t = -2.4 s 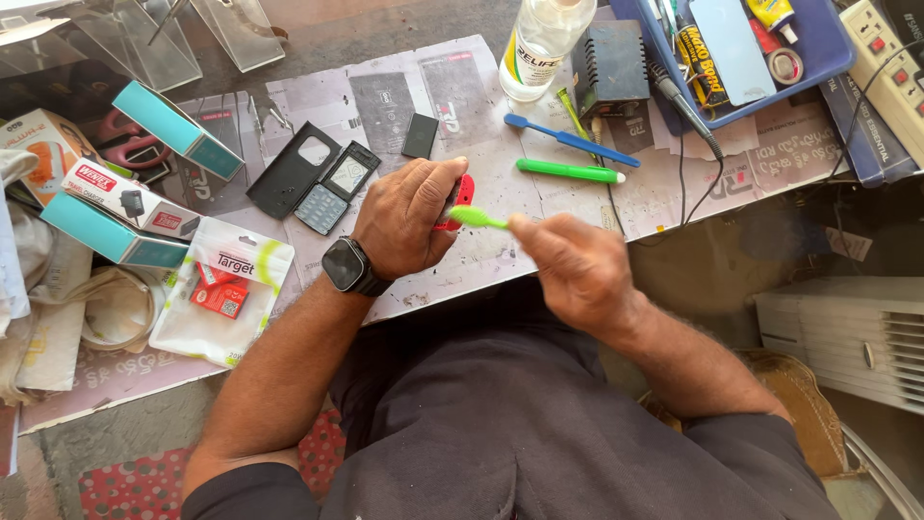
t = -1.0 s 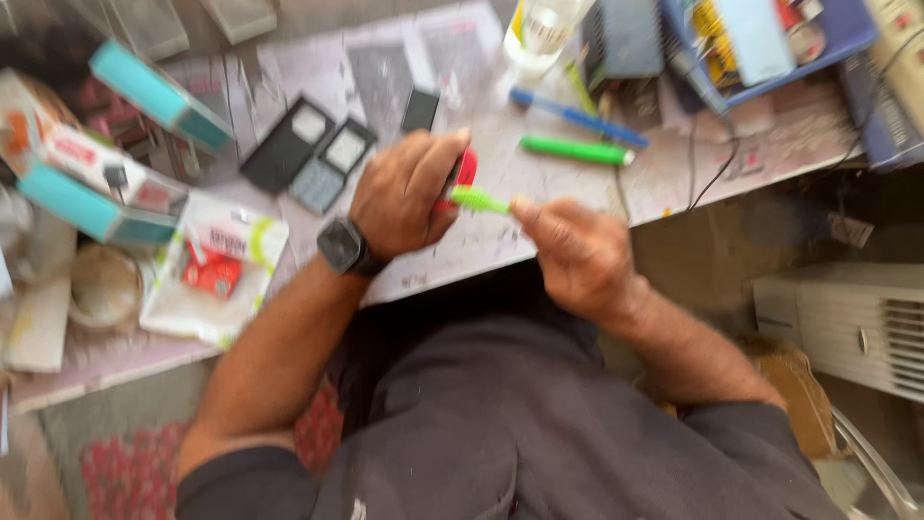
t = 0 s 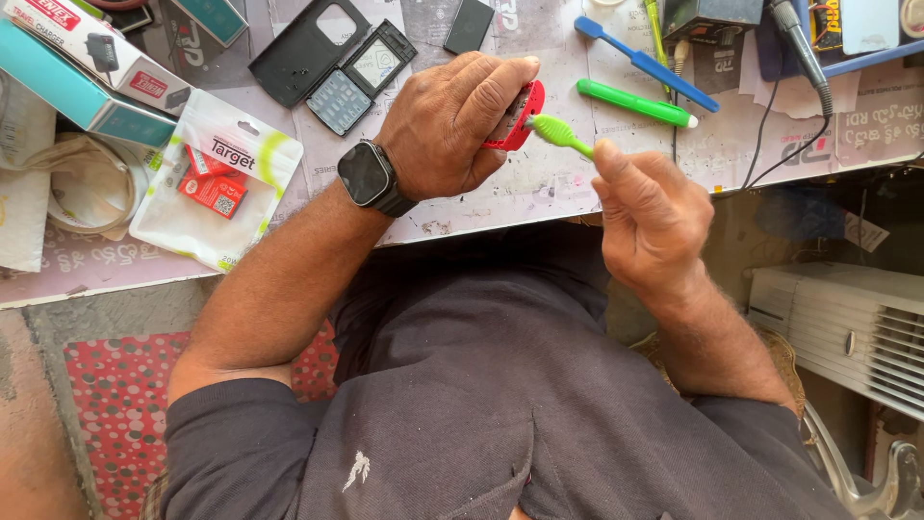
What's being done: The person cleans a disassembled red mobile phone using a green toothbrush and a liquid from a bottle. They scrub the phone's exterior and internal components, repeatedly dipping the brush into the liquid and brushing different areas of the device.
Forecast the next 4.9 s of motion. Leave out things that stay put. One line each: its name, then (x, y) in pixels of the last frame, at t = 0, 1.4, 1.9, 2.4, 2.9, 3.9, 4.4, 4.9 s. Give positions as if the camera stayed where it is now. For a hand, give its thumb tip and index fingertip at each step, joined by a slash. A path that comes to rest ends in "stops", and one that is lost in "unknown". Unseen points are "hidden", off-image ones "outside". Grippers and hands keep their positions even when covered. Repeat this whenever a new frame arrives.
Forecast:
green toothbrush: (592, 153) (587, 151) (588, 154) (585, 149) (596, 154) (568, 148) stops
right hand: (588, 177)/(598, 147) (588, 173)/(593, 140) (588, 169)/(592, 137) (598, 167)/(593, 139) (597, 170)/(604, 142) (561, 165)/(572, 137) stops

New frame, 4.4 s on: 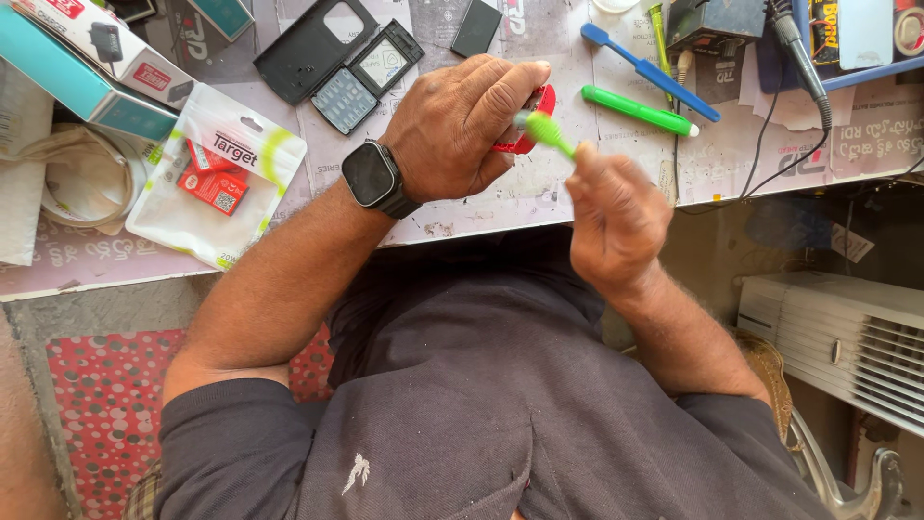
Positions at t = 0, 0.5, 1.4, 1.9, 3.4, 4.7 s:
left hand: (529, 133)/(539, 59) (528, 134)/(539, 59) (520, 126)/(535, 53) (519, 135)/(532, 58) (519, 121)/(534, 56) (506, 123)/(530, 58)
right hand: (571, 172)/(582, 143) (569, 171)/(582, 141) (564, 174)/(571, 145) (563, 175)/(573, 145) (594, 174)/(596, 147) (591, 171)/(593, 141)

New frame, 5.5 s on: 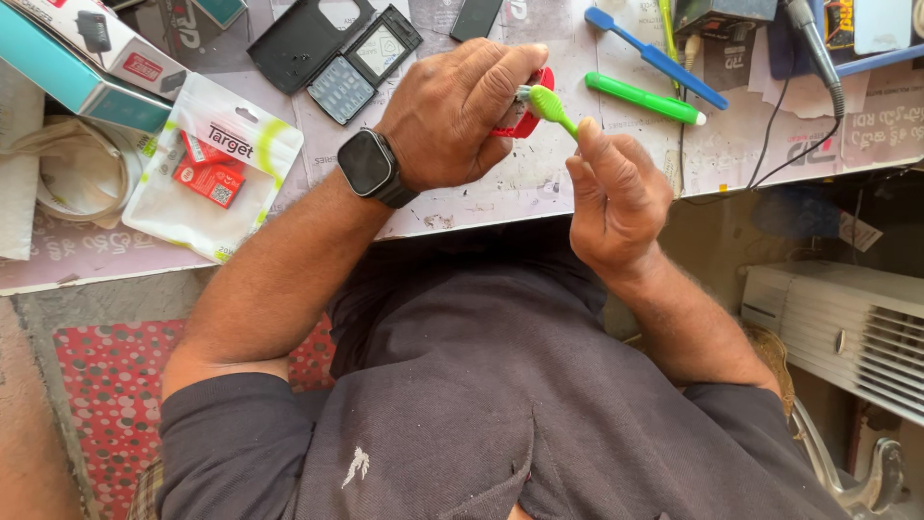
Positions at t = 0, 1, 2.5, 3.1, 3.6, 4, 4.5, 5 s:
red mobile phone: (521, 103) (516, 104) (527, 97) (524, 107) (526, 110) (519, 109) (514, 114) (546, 126)
green toothbrush: (579, 136) (567, 145) (575, 148) (583, 139) (569, 155) (571, 142) (754, 112) (713, 134)
left hand: (532, 116)/(539, 45) (517, 120)/(530, 47) (532, 115)/(548, 38) (528, 121)/(544, 48) (532, 125)/(540, 53) (516, 118)/(548, 56) (510, 123)/(545, 57) (524, 147)/(562, 46)
right hand: (569, 158)/(583, 127) (567, 162)/(578, 131) (569, 163)/(586, 128) (573, 161)/(591, 132) (564, 169)/(577, 137) (585, 167)/(601, 132) (727, 111)/(762, 86) (583, 118)/(580, 70)

